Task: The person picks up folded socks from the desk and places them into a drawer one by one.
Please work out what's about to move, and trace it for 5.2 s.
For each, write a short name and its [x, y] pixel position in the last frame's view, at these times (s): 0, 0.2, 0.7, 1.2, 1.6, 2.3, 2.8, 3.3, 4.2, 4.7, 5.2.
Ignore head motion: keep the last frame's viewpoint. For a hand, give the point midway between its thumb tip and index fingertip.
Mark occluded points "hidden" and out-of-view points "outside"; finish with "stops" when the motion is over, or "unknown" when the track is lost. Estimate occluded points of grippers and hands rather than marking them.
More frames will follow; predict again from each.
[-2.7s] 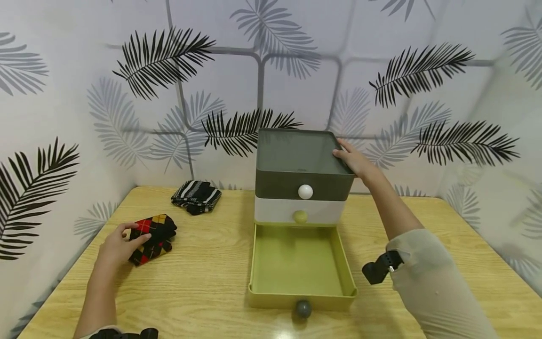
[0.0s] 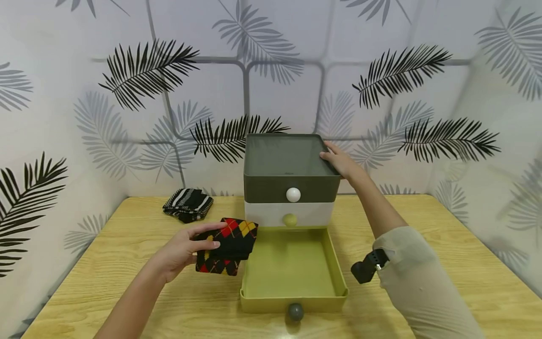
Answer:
red and yellow argyle folded black socks: [228, 246] [243, 254] [280, 264] [301, 264] [309, 268] stops
black and white striped folded socks: [188, 204] [188, 204] [188, 204] [188, 204] [188, 204] [188, 204] [188, 204] [188, 204] [196, 210] [198, 228] [198, 230]
left hand: [229, 228] [243, 234] [276, 243] [296, 244] [304, 248] [306, 257] [286, 236] [221, 212] [214, 220] [210, 221] [202, 221]

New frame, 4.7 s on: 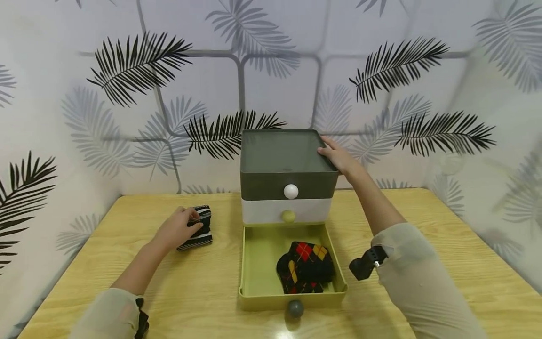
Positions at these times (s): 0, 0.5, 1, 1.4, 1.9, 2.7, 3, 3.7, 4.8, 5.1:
black and white striped folded socks: [194, 227] [194, 229] [194, 236] [192, 238] [199, 236] [211, 235] [213, 236] [221, 239] [267, 260] [274, 261]
left hand: [207, 220] [198, 219] [200, 223] [197, 224] [204, 221] [214, 218] [215, 219] [222, 223] [261, 240] [270, 243]

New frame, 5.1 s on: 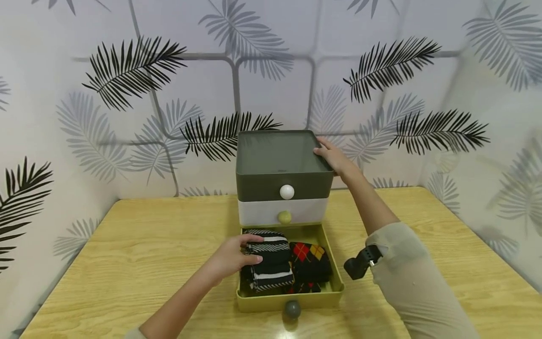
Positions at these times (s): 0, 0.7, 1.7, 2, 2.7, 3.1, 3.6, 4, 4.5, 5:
olive green drawer with dark round knob: [289, 268] [289, 268] [289, 268] [289, 267] [290, 265] [290, 263] [288, 255] [286, 250] [284, 244] [282, 237]
left hand: [267, 243] [267, 249] [313, 310] unknown

